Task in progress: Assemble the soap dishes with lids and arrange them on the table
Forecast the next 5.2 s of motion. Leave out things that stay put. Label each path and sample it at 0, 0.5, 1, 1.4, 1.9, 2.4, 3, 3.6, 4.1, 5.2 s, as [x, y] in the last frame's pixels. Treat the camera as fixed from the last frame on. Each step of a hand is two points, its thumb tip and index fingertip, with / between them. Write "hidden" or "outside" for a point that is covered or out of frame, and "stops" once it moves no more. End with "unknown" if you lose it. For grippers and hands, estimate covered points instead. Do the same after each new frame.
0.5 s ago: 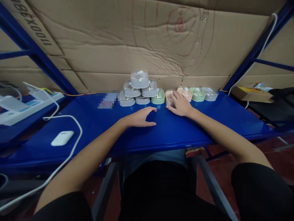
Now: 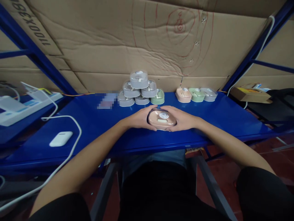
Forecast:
pink soap dish: [162, 120] [151, 113] [159, 118] [157, 113] [161, 126] [161, 126] [156, 126] [156, 126] [156, 126] [165, 111]
clear lid with sticker: [162, 117] [174, 108] [185, 111] [185, 111] [175, 111] [174, 107] [157, 121] [156, 121] [157, 120] [166, 108]
white soap dish tray: [162, 130] [151, 121] [159, 127] [152, 122] [150, 111] [149, 111] [149, 110] [148, 110] [149, 110] [157, 121]
left hand: [157, 131]/[159, 107] [148, 123]/[149, 105] [153, 129]/[158, 107] [150, 126]/[154, 104] [148, 121]/[147, 102] [148, 120]/[147, 102] [148, 119]/[148, 103] [149, 120]/[148, 103] [148, 120]/[148, 103] [157, 127]/[158, 104]
right hand: [165, 132]/[158, 110] [172, 117]/[172, 102] [161, 130]/[159, 108] [157, 122]/[157, 106] [165, 119]/[163, 104] [168, 119]/[166, 100] [157, 134]/[152, 115] [154, 133]/[150, 115] [155, 133]/[151, 116] [164, 123]/[161, 101]

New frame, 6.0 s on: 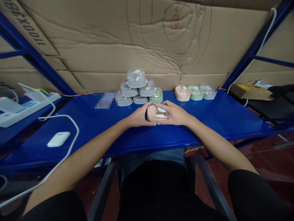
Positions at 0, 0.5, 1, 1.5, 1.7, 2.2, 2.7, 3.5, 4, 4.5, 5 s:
pink soap dish: [158, 114] [165, 114] [170, 106] [170, 103] [171, 100] [169, 94] stops
clear lid with sticker: [158, 110] [165, 110] [170, 102] [171, 99] [171, 96] [169, 90] stops
white soap dish tray: [158, 123] [167, 125] hidden hidden hidden hidden hidden hidden hidden hidden hidden
grey soap dish: [136, 79] [136, 79] [136, 79] [136, 79] [136, 79] [136, 79] [136, 79] [136, 78] [155, 98] [154, 111] [155, 113]
clear lid with sticker: [136, 74] [136, 74] [136, 74] [136, 74] [136, 74] [136, 74] [136, 74] [136, 73] [155, 94] [154, 107] [155, 109]
left hand: [156, 126]/[154, 102] [151, 117]/[151, 102] [159, 122]/[161, 111] [160, 120]/[162, 110] [159, 120]/[161, 110] [159, 120]/[160, 113] [159, 120]/[161, 113] [159, 121]/[164, 113] [152, 115]/[152, 103] [153, 120]/[149, 101] [156, 123]/[152, 105]
right hand: [157, 125]/[153, 105] [164, 124]/[168, 109] [167, 121]/[176, 118] [164, 121]/[165, 115] [165, 118]/[165, 112] [165, 112]/[165, 105] [154, 103]/[155, 92] [127, 78]/[133, 72] [157, 104]/[152, 89] [160, 120]/[151, 102] [155, 121]/[152, 102]

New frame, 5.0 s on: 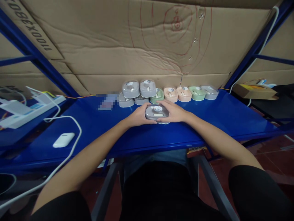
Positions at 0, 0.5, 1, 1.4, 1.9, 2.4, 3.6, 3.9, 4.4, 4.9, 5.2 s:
grey soap dish: [157, 114] [149, 112] [151, 112] [155, 114] [155, 113] [154, 110] [154, 124] [154, 124] [152, 126] [153, 126] [164, 122]
clear lid with sticker: [157, 110] [171, 103] [173, 111] [183, 110] [183, 110] [183, 110] [179, 110] [177, 110] [151, 121] [152, 121] [164, 118]
white soap dish tray: [162, 123] hidden hidden hidden hidden [152, 118] [149, 109] [150, 109] [149, 108] [150, 108] [150, 110]
left hand: [157, 124]/[153, 106] [147, 123]/[147, 104] [149, 123]/[149, 102] [154, 125]/[153, 104] [153, 124]/[152, 102] [151, 122]/[150, 101] [146, 117]/[145, 102] [146, 117]/[145, 102] [149, 118]/[147, 103] stops
right hand: [157, 121]/[153, 102] [170, 111]/[168, 100] [171, 119]/[167, 103] [155, 125]/[152, 107] [154, 122]/[153, 107] [154, 117]/[154, 104] [172, 115]/[170, 104] [176, 120]/[171, 107] [150, 133]/[145, 114] [151, 136]/[144, 116] [168, 132]/[156, 112]

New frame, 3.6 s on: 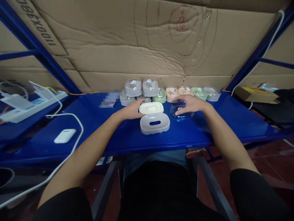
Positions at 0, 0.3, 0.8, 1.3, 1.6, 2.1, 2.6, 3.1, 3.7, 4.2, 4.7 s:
grey soap dish: [155, 123] [155, 123] [153, 125] [154, 125] [166, 122] [166, 107] [164, 114] [162, 114] [163, 115] [164, 115] [165, 116]
clear lid with sticker: [181, 110] [179, 111] [153, 120] [154, 120] [166, 117] [167, 103] [164, 110] [162, 110] [164, 111] stops
white soap dish tray: [151, 109] [152, 108] [151, 108] [152, 107] [152, 110] [155, 113] [163, 123] [165, 123] [166, 124] [171, 123] [172, 124]
left hand: [148, 116]/[147, 101] [148, 116]/[147, 101] [151, 117]/[149, 102] [151, 117]/[150, 101] [152, 118]/[150, 100] [162, 120]/[157, 101] [162, 126]/[162, 103] [161, 124]/[161, 104] [161, 125]/[162, 104] stops
right hand: [174, 115]/[172, 104] [178, 120]/[173, 108] [152, 132]/[147, 113] [153, 135]/[146, 115] [169, 132]/[158, 112] [168, 118]/[161, 94] [165, 124]/[157, 102] [163, 125]/[156, 103] [164, 125]/[156, 103] [167, 125]/[157, 105] [167, 126]/[157, 106]

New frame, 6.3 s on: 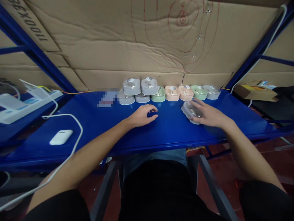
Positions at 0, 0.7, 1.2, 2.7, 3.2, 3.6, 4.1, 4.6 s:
pink soap dish: [172, 93] [172, 93] [172, 93] [171, 93] [170, 93] [166, 93] [164, 93] [162, 94]
clear lid with sticker: [172, 90] [172, 90] [172, 90] [171, 89] [170, 89] [166, 89] [164, 90] [162, 89]
grey soap dish: [192, 112] [225, 95] hidden [223, 93] [221, 92] [216, 92] stops
clear lid with sticker: [192, 108] [226, 91] hidden [223, 89] [222, 88] [217, 88] stops
grey soap dish: [212, 92] [212, 92] [212, 92] [211, 92] [210, 92] [207, 92] [205, 92] [204, 92]
green soap dish: [199, 92] [199, 92] [199, 92] [198, 92] [197, 92] [194, 93] [192, 93] [191, 93]
pink soap dish: [186, 93] [186, 93] [186, 93] [185, 93] [184, 92] [180, 93] [178, 93] [177, 93]
green soap dish: [159, 95] [159, 95] [159, 95] [158, 94] [157, 95] [151, 95] [149, 95] [148, 95]
clear lid with sticker: [159, 90] [159, 90] [159, 90] [159, 90] [157, 90] [152, 90] [150, 90] [148, 90]
grey soap dish: [149, 86] [149, 86] [149, 86] [148, 86] [146, 86] [141, 86] [139, 86] [137, 86]
grey soap dish: [131, 87] [131, 87] [131, 87] [131, 86] [130, 86] [125, 86] [123, 86] [121, 86]
grey soap dish: [126, 98] [126, 98] [126, 98] [125, 98] [125, 96] [122, 100] [120, 100] [119, 100]
grey soap dish: [142, 98] [142, 98] [142, 98] [142, 98] [141, 98] [136, 98] [134, 99] [133, 99]
left hand: [157, 116]/[158, 113] [156, 115]/[156, 113] [156, 116]/[156, 113] [155, 115]/[155, 112] [131, 92]/[128, 87] [120, 83]/[119, 86] [116, 83]/[116, 86] [117, 82]/[113, 85]
right hand: [190, 118]/[188, 104] [225, 90]/[233, 91] unknown

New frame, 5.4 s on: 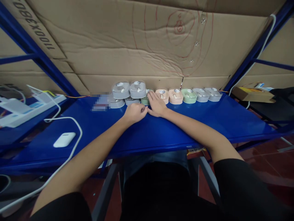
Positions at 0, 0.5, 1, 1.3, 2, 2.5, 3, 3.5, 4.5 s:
green soap dish: [146, 99] [148, 107] [149, 108] [149, 109] [153, 113] [160, 117] [156, 115] [150, 114] [155, 116]
clear lid with sticker: [148, 93] [149, 101] [150, 103] [150, 103] [153, 108] [160, 112] [168, 105] [173, 111] [184, 112]
grey soap dish: [138, 90] [138, 91] [146, 91] [147, 93] [147, 96] stops
left hand: [147, 108]/[141, 114] [140, 102]/[138, 107] [140, 102]/[140, 97] [140, 102]/[143, 94] [142, 107]/[147, 102] [152, 117]/[154, 104] [153, 124]/[154, 107] [145, 123]/[149, 106] [153, 126]/[154, 104]
right hand: [144, 109]/[143, 94] [146, 115]/[147, 107] [146, 114]/[148, 106] [148, 115]/[148, 106] [149, 116]/[152, 108] [163, 123]/[155, 105] [168, 116]/[163, 100] [178, 122]/[171, 108] [154, 125]/[153, 109]

